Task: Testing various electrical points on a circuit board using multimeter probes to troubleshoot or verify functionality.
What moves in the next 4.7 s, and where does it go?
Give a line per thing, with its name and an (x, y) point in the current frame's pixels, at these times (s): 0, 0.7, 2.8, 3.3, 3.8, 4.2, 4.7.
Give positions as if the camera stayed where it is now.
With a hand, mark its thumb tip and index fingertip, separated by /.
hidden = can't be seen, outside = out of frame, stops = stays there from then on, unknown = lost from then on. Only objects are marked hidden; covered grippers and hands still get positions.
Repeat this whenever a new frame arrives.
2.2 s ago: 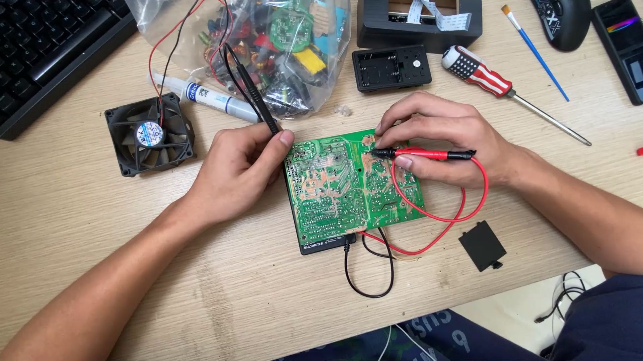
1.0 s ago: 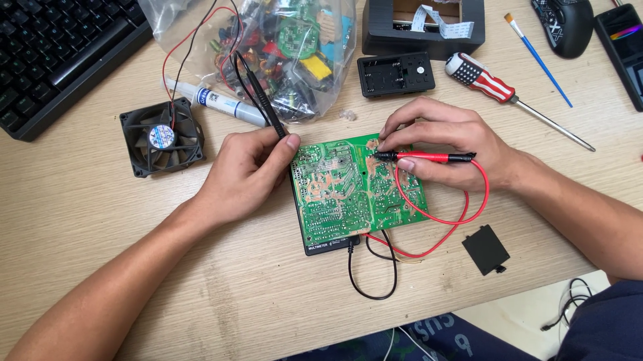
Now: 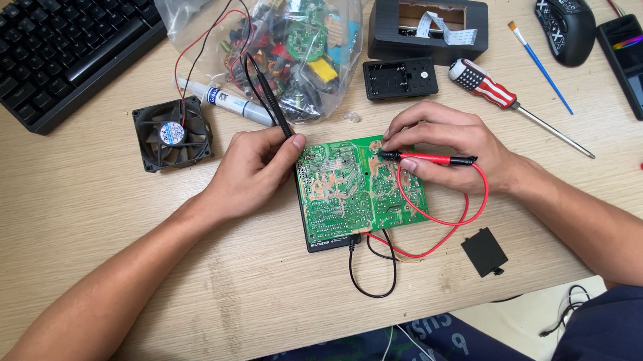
red multimeter probe: (427, 158) (429, 159) hidden (437, 145) (440, 150) stops
black multimeter probe: (273, 102) (272, 103) (273, 128) (267, 106) stops
left hand: (294, 137)/(287, 169) (293, 137)/(287, 169) (294, 143)/(274, 181) (298, 144)/(278, 172) stops

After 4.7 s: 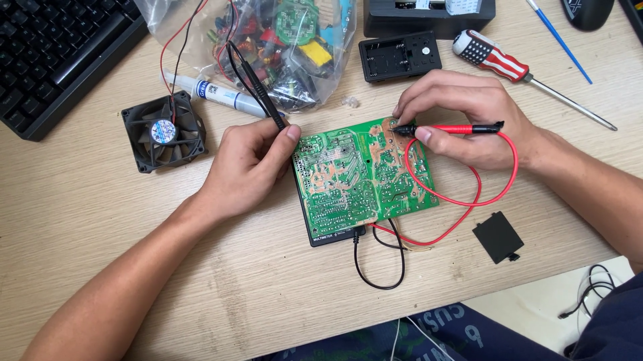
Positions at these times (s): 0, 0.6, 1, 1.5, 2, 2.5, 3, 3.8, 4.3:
right hand: (416, 131)/(402, 124) (415, 133)/(400, 124) (417, 134)/(395, 124) (417, 131)/(393, 123) (415, 133)/(390, 124) (416, 134)/(389, 123) (415, 134)/(389, 125) (416, 138)/(390, 124) (417, 136)/(395, 117)

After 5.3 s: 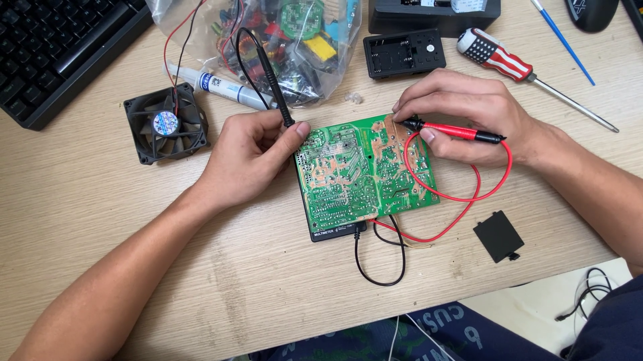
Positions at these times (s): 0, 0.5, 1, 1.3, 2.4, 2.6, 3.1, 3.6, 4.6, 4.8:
right hand: (424, 133)/(400, 117) (424, 131)/(400, 117) (422, 132)/(398, 116) (422, 133)/(399, 116) (419, 135)/(394, 116) (415, 137)/(390, 119) (417, 137)/(391, 123) (414, 132)/(391, 115) (413, 137)/(385, 121) (412, 137)/(385, 119)

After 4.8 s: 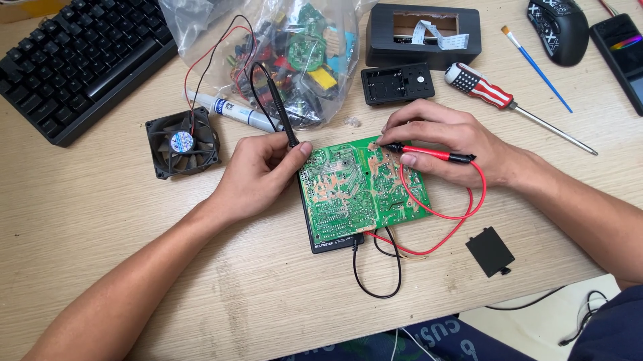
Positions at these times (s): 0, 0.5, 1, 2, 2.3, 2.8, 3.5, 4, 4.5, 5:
red multimeter probe: (429, 152) (429, 149) (432, 148) (430, 151) (432, 153) (440, 156) (442, 156) (443, 155) (445, 149) (438, 152)
left hand: (308, 147)/(281, 172) (302, 145)/(295, 171) (302, 146)/(294, 171) (302, 147)/(293, 174) (303, 147)/(294, 174) (300, 146)/(294, 173) (296, 148)/(299, 169) (296, 145)/(297, 169) (303, 148)/(283, 173) (306, 148)/(278, 173)
right hand: (404, 157)/(379, 142) (400, 151)/(380, 138) (404, 148)/(383, 138) (401, 153)/(383, 137) (400, 157)/(381, 141) (409, 155)/(387, 153) (410, 153)/(387, 150) (413, 156)/(389, 155) (418, 149)/(391, 156) (412, 148)/(387, 156)

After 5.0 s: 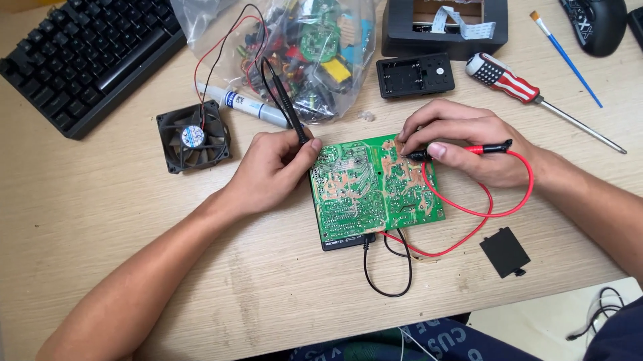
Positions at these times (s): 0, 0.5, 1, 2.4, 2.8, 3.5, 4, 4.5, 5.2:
red multimeter probe: (459, 151) (461, 147) (451, 150) (448, 152) stops
left hand: (319, 143)/(290, 169) (319, 145)/(288, 168) (310, 145)/(306, 168) (321, 145)/(286, 167) stops
right hand: (431, 148)/(404, 154) (433, 144)/(405, 152) (422, 148)/(398, 144) (422, 153)/(395, 143) (417, 154)/(394, 143) stops

